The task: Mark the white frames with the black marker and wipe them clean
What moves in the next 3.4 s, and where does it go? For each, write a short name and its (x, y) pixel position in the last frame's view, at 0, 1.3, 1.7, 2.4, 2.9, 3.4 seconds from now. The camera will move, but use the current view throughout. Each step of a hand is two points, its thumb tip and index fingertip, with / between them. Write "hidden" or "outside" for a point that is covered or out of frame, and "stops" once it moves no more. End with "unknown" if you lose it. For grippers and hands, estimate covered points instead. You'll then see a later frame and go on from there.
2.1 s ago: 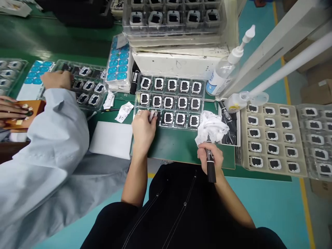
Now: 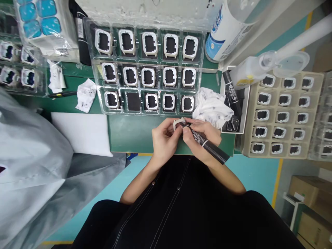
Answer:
black marker: (206, 145) (196, 150) (208, 140) (203, 150) (209, 147) (209, 146)
right hand: (183, 129)/(188, 134) (179, 131)/(180, 138) (186, 126)/(188, 132) (182, 132)/(184, 139) (186, 130)/(188, 135) (186, 129)/(189, 135)

